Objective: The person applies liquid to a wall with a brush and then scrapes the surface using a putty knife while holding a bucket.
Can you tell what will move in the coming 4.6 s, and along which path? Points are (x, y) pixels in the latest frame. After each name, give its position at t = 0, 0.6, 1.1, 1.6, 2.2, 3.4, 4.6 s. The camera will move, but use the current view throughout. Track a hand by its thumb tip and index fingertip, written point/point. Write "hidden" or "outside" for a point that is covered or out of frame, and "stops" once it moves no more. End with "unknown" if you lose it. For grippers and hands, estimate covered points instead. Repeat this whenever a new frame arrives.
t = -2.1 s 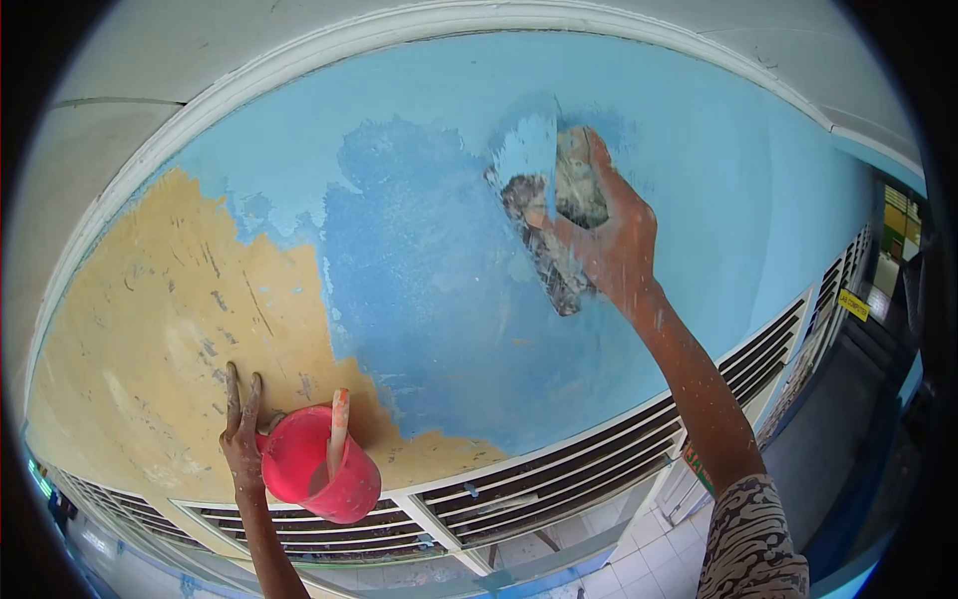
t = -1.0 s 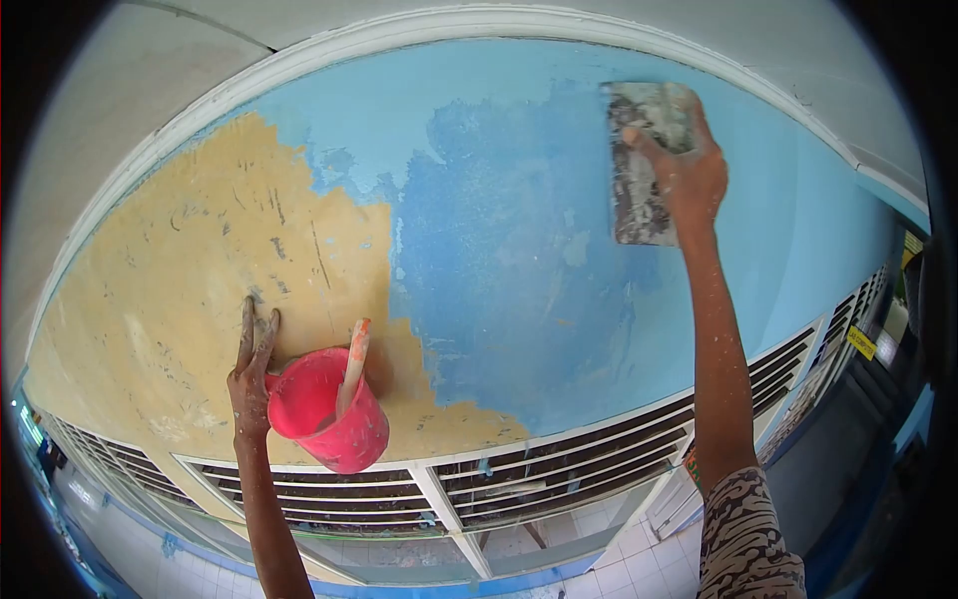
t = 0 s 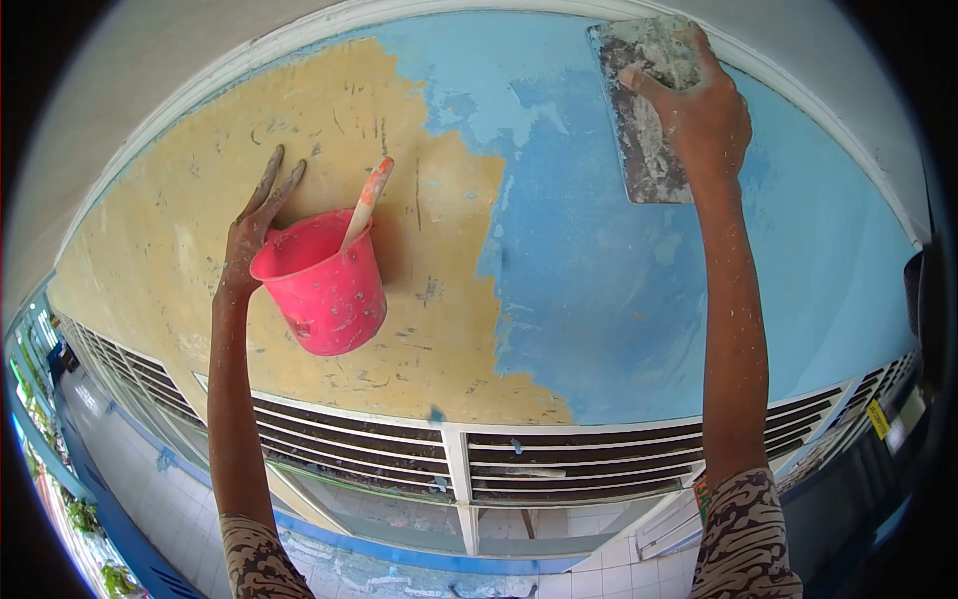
wide metal putty knife: (654, 108) (531, 117) (568, 187) (653, 228) (761, 383) (725, 340) (713, 357)
small pink bucket with paintbrush: (322, 283) (320, 285) (317, 289) (316, 289) (454, 384) (598, 384) (594, 387)
left hand: (302, 227)/(299, 161) (299, 227)/(298, 163) (305, 235)/(296, 170) (306, 232)/(300, 170) (419, 329)/(409, 278) (557, 328)/(570, 277) (556, 331)/(567, 280)
right hand: (586, 77)/(648, 19) (510, 105)/(526, 22) (546, 217)/(556, 137) (622, 249)/(658, 193) (773, 373)/(782, 381) (698, 355)/(733, 320) (685, 374)/(730, 339)

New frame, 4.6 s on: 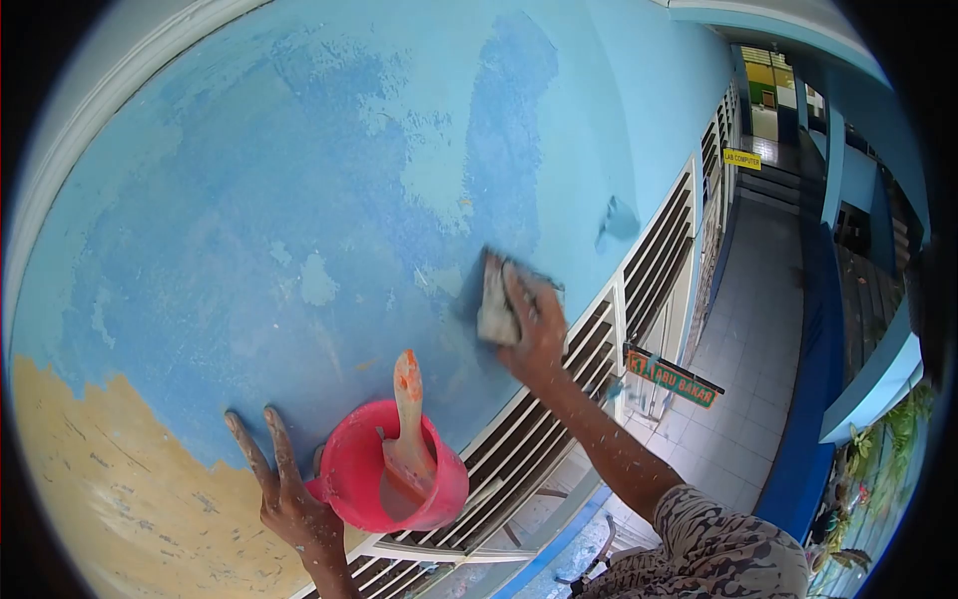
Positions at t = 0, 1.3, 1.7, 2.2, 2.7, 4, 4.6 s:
wide metal putty knife: (509, 299) (580, 219) (581, 227) (489, 368) (628, 215) (633, 140) (612, 100)
small pink bucket with paintbrush: (392, 467) (391, 472) (391, 470) (391, 473) (390, 471) (404, 343) (415, 414)
left hand: (312, 449)/(265, 409) (311, 448)/(266, 408) (304, 447)/(269, 406) (306, 447)/(272, 407) (308, 447)/(272, 409) (305, 287)/(279, 298) (332, 377)/(311, 396)
right hand: (498, 337)/(507, 271) (580, 245)/(591, 199) (570, 255)/(584, 215) (481, 394)/(504, 340) (617, 233)/(621, 207) (620, 148)/(624, 126) (608, 113)/(613, 91)

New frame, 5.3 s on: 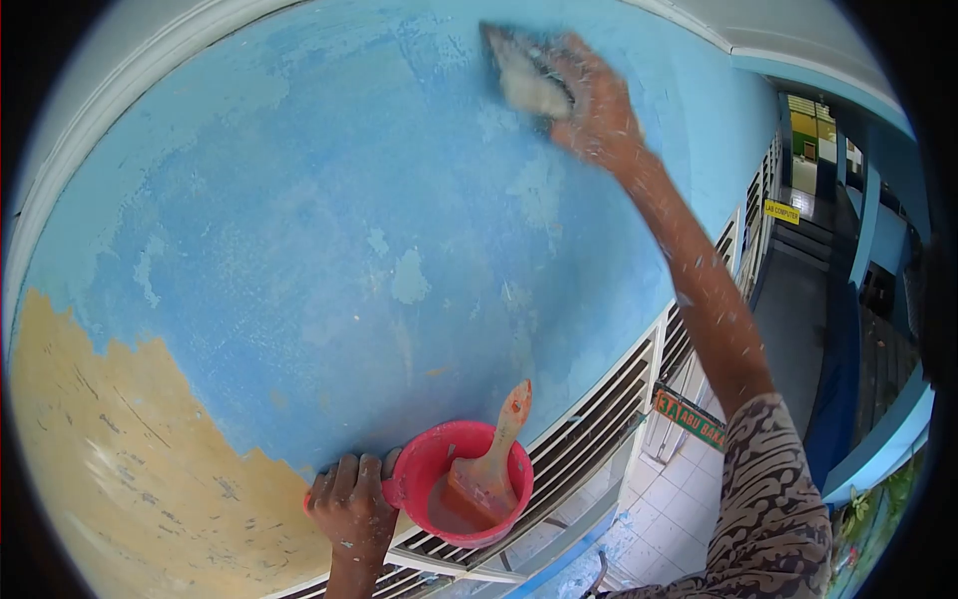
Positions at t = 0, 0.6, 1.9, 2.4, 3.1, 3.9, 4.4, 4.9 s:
wide metal putty knife: (536, 78) (542, 106) (498, 42) (605, 272) (638, 257) outside (545, 44) (565, 135)
small pink bucket with paintbrush: (463, 484) (464, 481) (465, 484) (472, 492) (515, 364) (537, 340) (534, 355) (472, 445)
left hand: (390, 452)/(370, 472) (386, 457)/(370, 475) (392, 477)/(371, 474) (379, 472)/(361, 480) (417, 326)/(397, 349) (432, 315)/(411, 330) (431, 328)/(410, 342) (376, 428)/(363, 440)
right hand: (547, 119)/(537, 56) (548, 154)/(521, 76) (489, 101)/(451, 9) (576, 304)/(569, 257) (616, 292)/(615, 236) (543, 38)/outside (547, 87)/(507, 13) (554, 169)/(508, 97)

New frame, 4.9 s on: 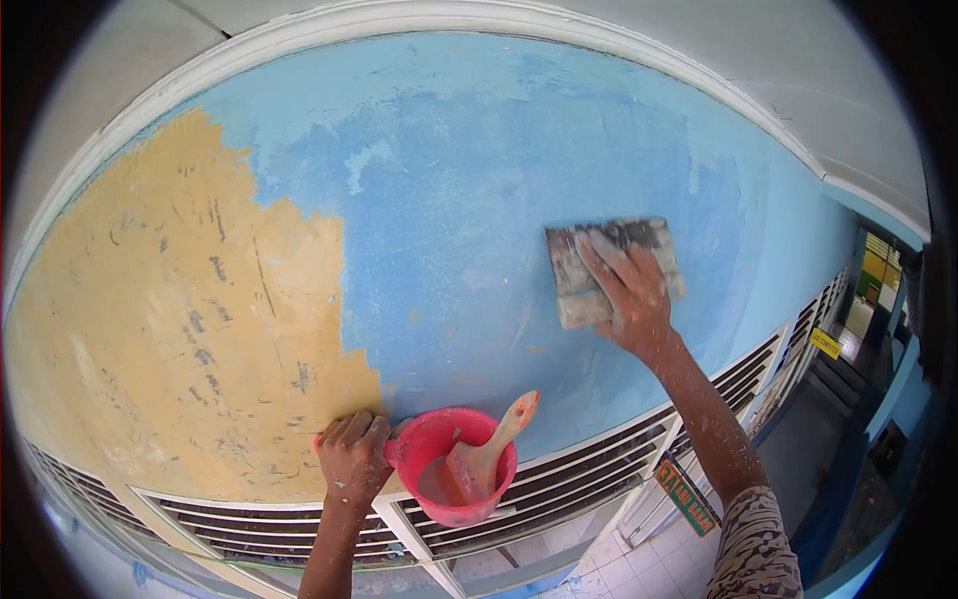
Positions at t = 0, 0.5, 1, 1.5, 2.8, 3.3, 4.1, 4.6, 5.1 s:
wide metal putty knife: (614, 270) (543, 293) (475, 241) (439, 231) (298, 203) (290, 154) (484, 178) (647, 139) (692, 166)
small pink bucket with paintbrush: (455, 466) (448, 489) (465, 546) (436, 575) (282, 540) (296, 557) (377, 486) (503, 421) (560, 380)
left hand: (394, 429)/(382, 433) (382, 464)/(374, 467) (396, 517)/(379, 529) (378, 553)/(367, 568) (213, 502)/(196, 521) (227, 521)/(212, 541) (299, 447)/(280, 464) (436, 361)/(406, 371) (505, 328)/(482, 331)
right hand: (598, 288)/(578, 229) (531, 306)/(492, 240) (461, 273)/(412, 204) (415, 248)/(381, 204) (257, 225)/(259, 218) (248, 189)/(239, 162) (451, 180)/(431, 139) (623, 173)/(616, 106) (686, 196)/(684, 141)

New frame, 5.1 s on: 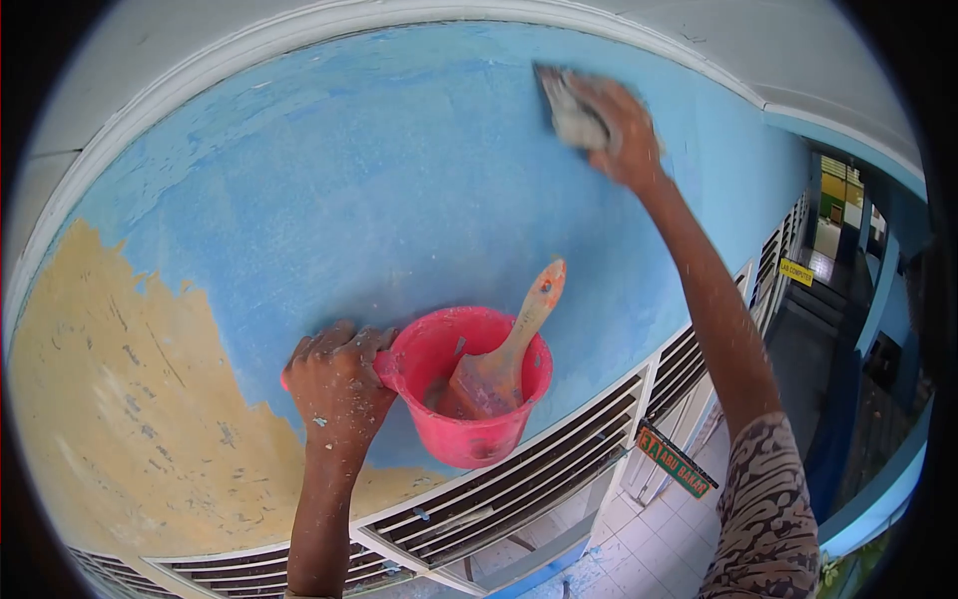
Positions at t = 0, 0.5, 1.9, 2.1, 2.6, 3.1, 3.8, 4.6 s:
wide metal putty knife: (590, 111) (622, 143) (604, 186) (582, 109) (563, 74) (596, 143) (656, 217) (656, 308)
small pink bucket with paintbrush: (470, 385) (481, 368) (490, 365) (490, 365) (489, 366) (484, 365) (482, 364) (476, 366)
left hand: (396, 340)/(372, 348) (401, 321)/(375, 329) (411, 323)/(384, 335) (411, 321)/(385, 334) (412, 332)/(391, 324) (412, 334)/(391, 317) (403, 318)/(382, 337) (397, 318)/(377, 343)
right hand: (592, 146)/(571, 84) (621, 164)/(605, 116) (597, 197)/(576, 152) (590, 143)/(555, 89) (574, 116)/(544, 58) (595, 178)/(582, 125) (647, 232)/(654, 199) (642, 304)/(654, 278)

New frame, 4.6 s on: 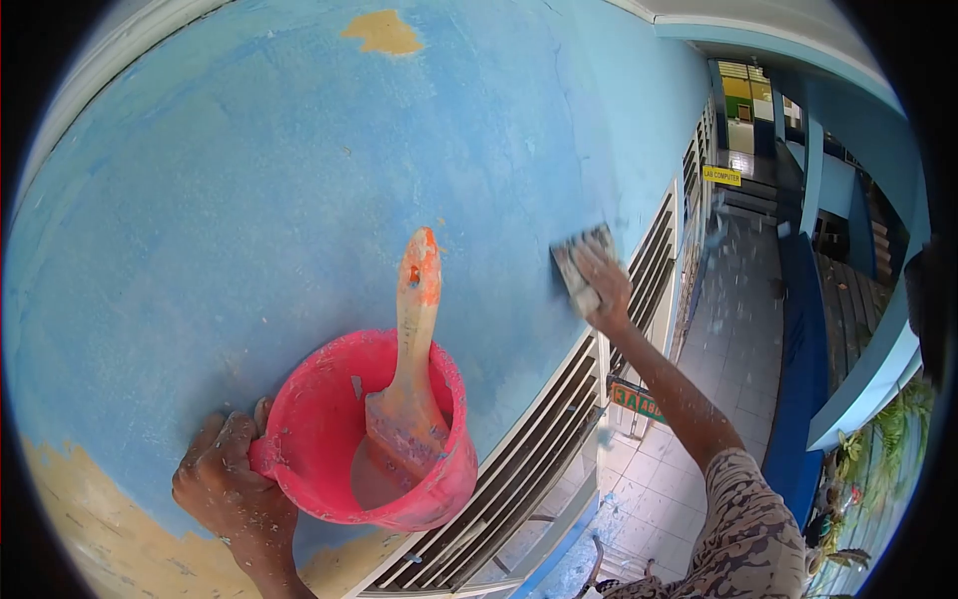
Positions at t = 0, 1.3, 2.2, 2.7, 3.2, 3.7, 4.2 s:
wide metal putty knife: (587, 267) (536, 352) (628, 254) (538, 381) (602, 342) (597, 300) (541, 338)
small pink bucket with paintbrush: (374, 431) (366, 440) (360, 446) (358, 447) (374, 479) (409, 587) outside
left hand: (258, 407)/(248, 445) (257, 433)/(237, 461) (258, 441)/(239, 463) (259, 436)/(242, 467) (275, 458)/(266, 489) (348, 582)/outside outside
right hand: (569, 266)/(575, 233) (535, 370)/(551, 317) (611, 275)/(620, 260) (534, 410)/(546, 357) (618, 348)/(604, 337) (584, 269)/(605, 260) (510, 326)/(543, 286)

